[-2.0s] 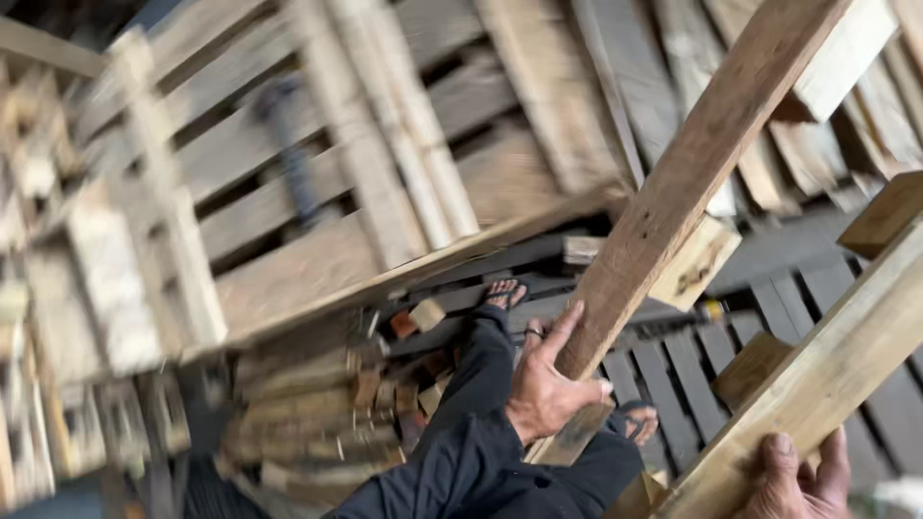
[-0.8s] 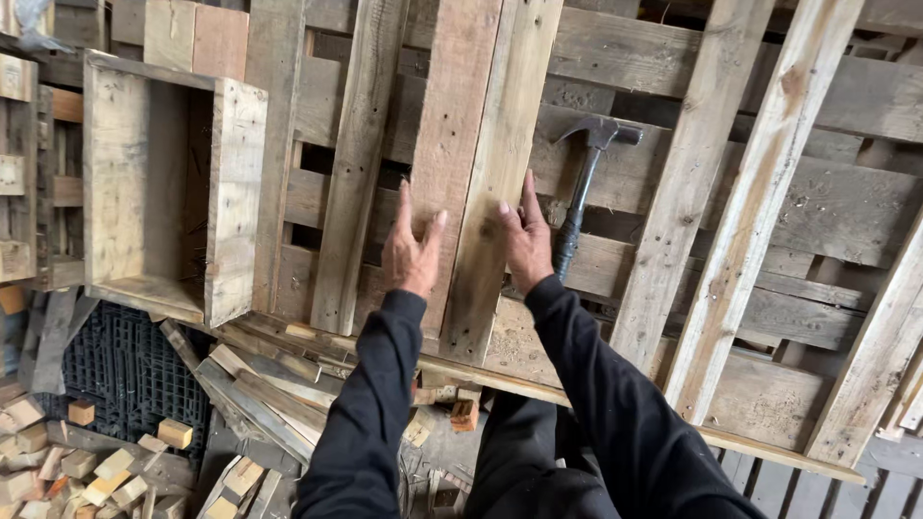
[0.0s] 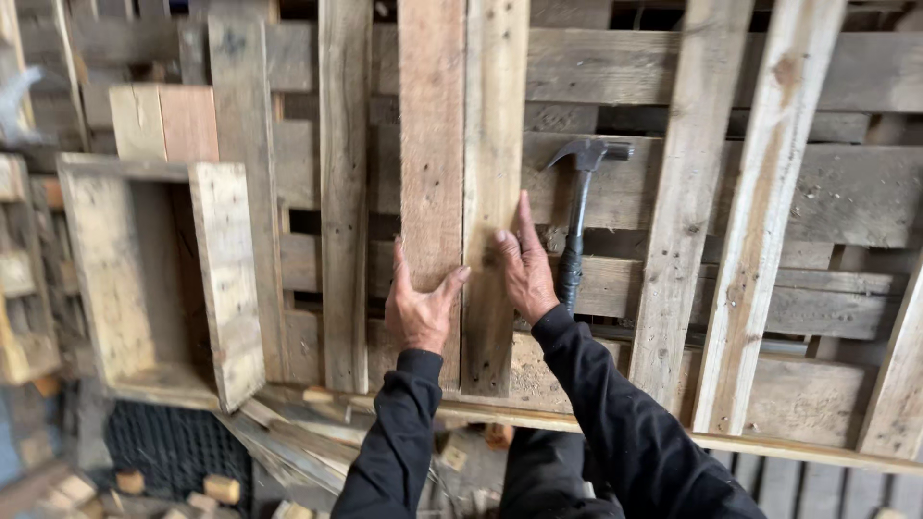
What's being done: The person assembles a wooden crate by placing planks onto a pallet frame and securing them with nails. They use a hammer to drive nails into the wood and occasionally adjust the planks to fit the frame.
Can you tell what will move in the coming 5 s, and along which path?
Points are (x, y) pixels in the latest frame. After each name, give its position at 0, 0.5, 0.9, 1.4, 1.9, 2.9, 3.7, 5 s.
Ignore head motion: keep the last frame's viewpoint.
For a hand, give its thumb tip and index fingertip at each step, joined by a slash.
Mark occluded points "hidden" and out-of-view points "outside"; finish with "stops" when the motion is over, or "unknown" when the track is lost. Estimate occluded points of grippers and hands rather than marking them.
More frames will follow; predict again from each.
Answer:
reddish plank with blocks: (433, 151) hidden hidden hidden hidden hidden (395, 170) (395, 170)
yellowish plank with blocks: (493, 151) (454, 199) stops
wide knotted plank with blocks: hidden hidden outside outside outside outside (808, 393) (516, 189)
claw hammer with black grip: (577, 216) (577, 216) (577, 216) (577, 216) (577, 216) (577, 216) (577, 216) (403, 186)
left hand: (466, 273)/(394, 244) (599, 421)/(602, 389) outside/(581, 511) (478, 502)/(477, 480) outside/(514, 502) outside (688, 399)/(695, 380) (425, 202)/(432, 213)
right hand: (500, 231)/(526, 188) (676, 418)/(673, 392) outside outside outside outside outside/(743, 518) (513, 277)/(517, 253)

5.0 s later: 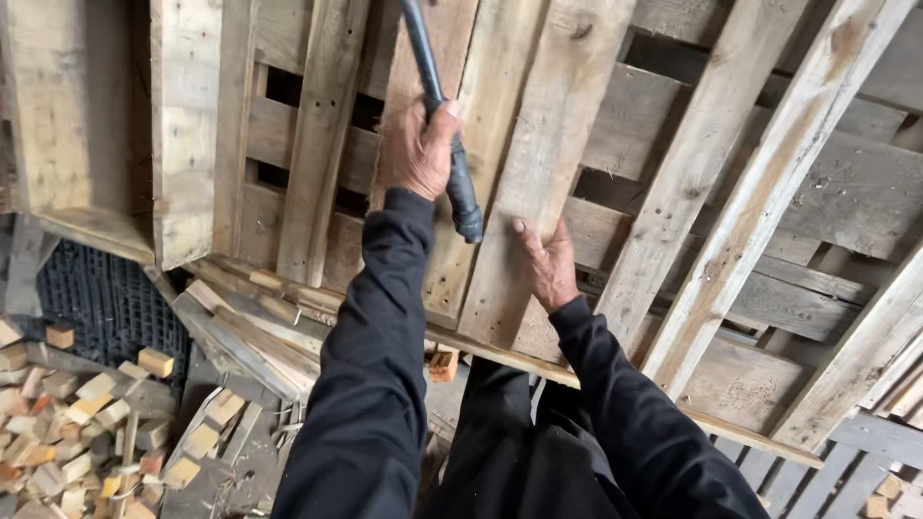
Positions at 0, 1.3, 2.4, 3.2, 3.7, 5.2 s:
wide knotted plank with blocks: (548, 123) (732, 331) outside outside outside hidden
claw hammer with black grip: (430, 79) (427, 140) hidden hidden hidden (799, 365)
left hand: (451, 106)/(453, 124) (425, 162)/(415, 164) unknown
right hand: (520, 217)/(529, 194) (691, 454)/(684, 437) outside outside outside outside

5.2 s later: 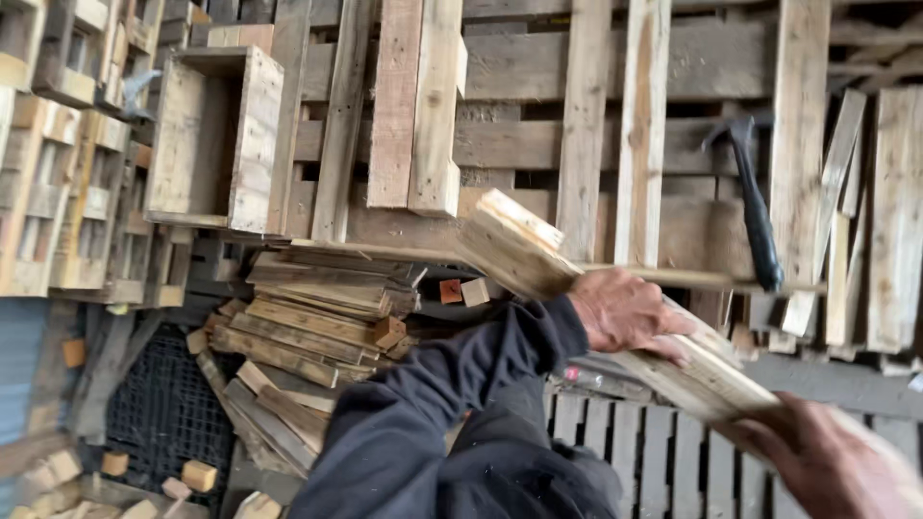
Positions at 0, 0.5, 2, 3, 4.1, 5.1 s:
reddish plank with blocks: (397, 79) (401, 40) (396, 56) stops
pale streaked plank with blocks: (678, 360) (531, 57) (516, 77) (647, 99) (704, 45) (717, 138)
claw hammer with black grip: (751, 195) (751, 195) (751, 195) (751, 195) (745, 227) (824, 276)
left hand: (676, 369)/(691, 329) (437, 77)/(393, 55) (468, 133)/(420, 107) (482, 133)/(435, 100) (669, 128)/(647, 111) (695, 227)/(648, 225)
right hand: (745, 425)/(768, 396) (532, 150)/(539, 161) (519, 143)/(522, 160) (693, 141)/(692, 114) (758, 274)/(746, 294) (811, 323)/(756, 333)

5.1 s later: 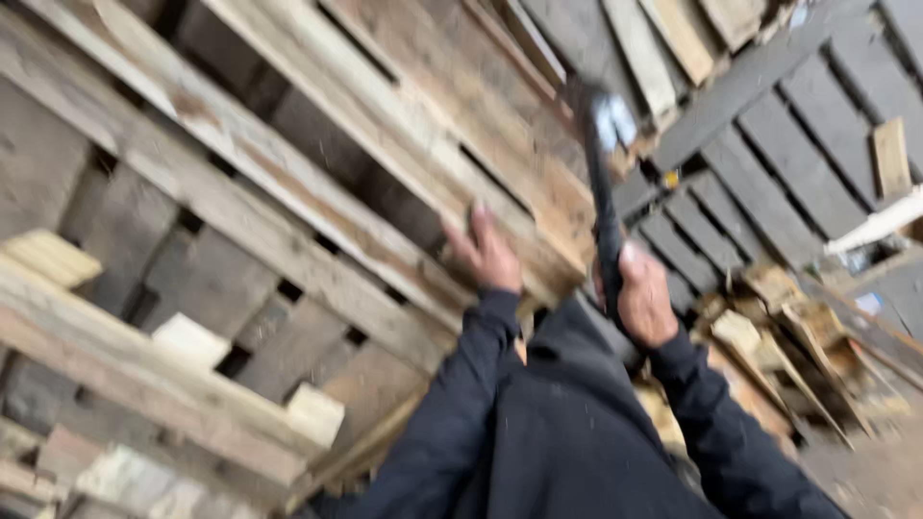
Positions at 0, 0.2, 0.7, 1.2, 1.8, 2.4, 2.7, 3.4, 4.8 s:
reddish plank with blocks: (130, 386) (130, 386) (130, 386) (123, 362) (95, 354) (113, 365) (27, 478) (62, 378) (104, 485)
yellowish plank with blocks: (151, 360) (151, 360) (151, 360) (151, 360) (129, 304) (191, 251) (202, 255) (209, 255) (233, 256)
pale streaked plank with blocks: (404, 144) (389, 121) (339, 96) stops
claw hammer with black grip: (603, 202) (596, 195) (384, 210) (236, 183) stops
left hand: (478, 211)/(449, 212) (484, 205)/(441, 213) (480, 190)/(456, 174) (215, 361)/(185, 375) (205, 351)/(204, 356) (185, 346)/(191, 341) (104, 455)/(120, 451) (190, 298)/(133, 283) (238, 361)/(174, 398)
right hand: (627, 244)/(600, 266) (625, 236)/(595, 249) (459, 252)/(463, 238) (289, 236)/(275, 209) (255, 284)/(276, 278) (293, 249)/(327, 212) (292, 249)/(330, 227) (296, 248)/(330, 222) (246, 227)/(284, 171)

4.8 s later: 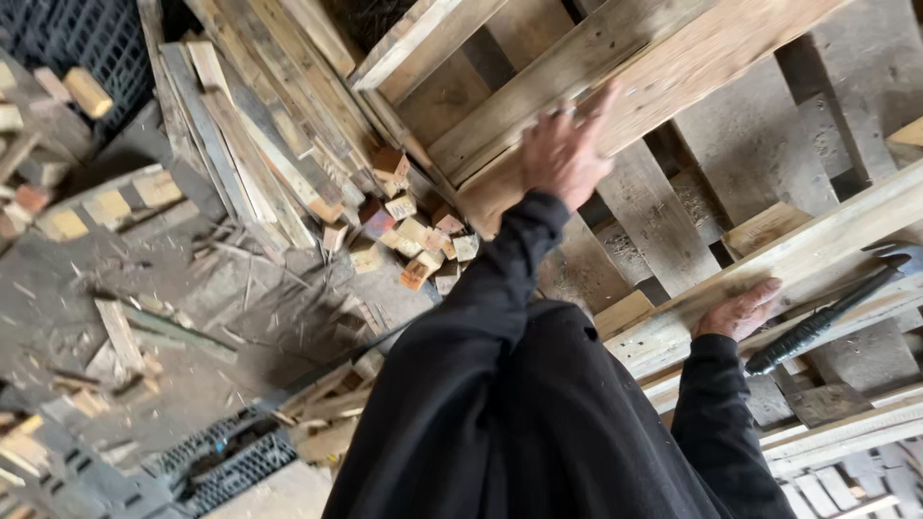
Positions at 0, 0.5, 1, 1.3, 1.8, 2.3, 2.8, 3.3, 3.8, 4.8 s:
reddish plank with blocks: (649, 89) (697, 72) (700, 80) (710, 75) (698, 78) (734, 117) (818, 196) stops
yellowish plank with blocks: (779, 274) (803, 271) (836, 256) (839, 262) (805, 274) (786, 266) (822, 340) (846, 296) (867, 262) (736, 41)
left hand: (610, 160)/(610, 77) (669, 159)/(661, 51) (718, 119)/(738, 32) (716, 124)/(737, 34) (706, 128)/(710, 19) (702, 160)/(725, 48) (771, 222)/(797, 161) (762, 341)/(757, 339) (744, 321)/(739, 322) (687, 94)/(670, 46)
right hand: (784, 278)/(780, 279) (776, 293)/(757, 288) (796, 295)/(761, 314) (787, 303)/(768, 310) (766, 298)/(760, 289) (763, 308)/(720, 301) (846, 370)/(796, 347) outside/(885, 276) (906, 260)/(872, 245) (766, 231)/(771, 211)

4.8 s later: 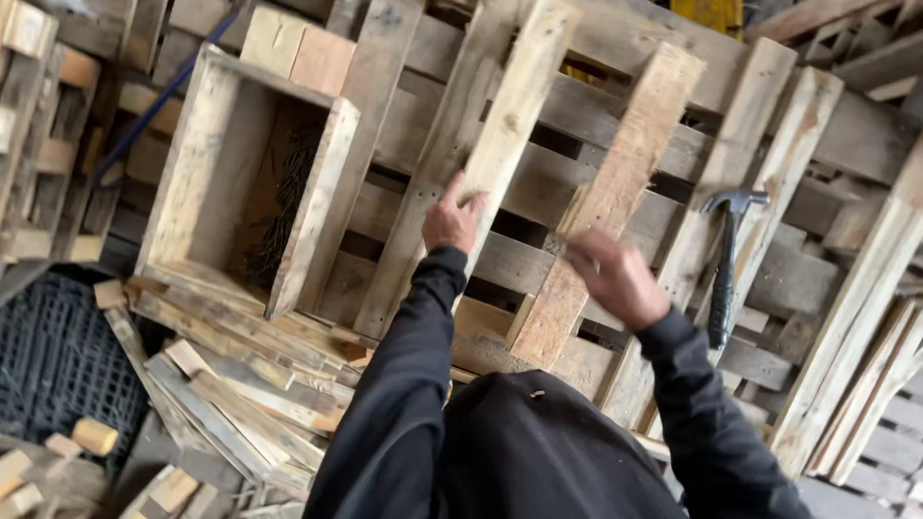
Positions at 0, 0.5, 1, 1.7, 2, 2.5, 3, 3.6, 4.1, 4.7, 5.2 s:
reddish plank with blocks: (609, 202) (609, 202) (609, 202) (609, 202) (609, 202) (591, 216) (620, 272) (593, 286) (591, 276) (581, 295) (628, 264)
yellowish plank with blocks: (498, 151) (473, 188) (486, 188) (484, 191) (484, 205) (459, 210) stops
left hand: (488, 195)/(462, 176) (460, 233)/(433, 216) (425, 340)/(361, 357) (438, 359)/(423, 353) (432, 367)/(413, 359) (506, 332)/(492, 301) (612, 301)/(589, 287) (594, 292)/(559, 265) (550, 369)/(527, 351) (558, 364)/(530, 339) (633, 307)/(635, 275)
right hand: (570, 252)/(565, 238) (647, 348)/(644, 335) (573, 247)/(568, 244) (494, 170)/(506, 174) (522, 229)/(542, 188) (560, 277)/(562, 271) (589, 355)/(593, 352) (659, 400)/(653, 385) (632, 492)/(633, 485) (696, 452)/(748, 438) (697, 384)/(722, 365)

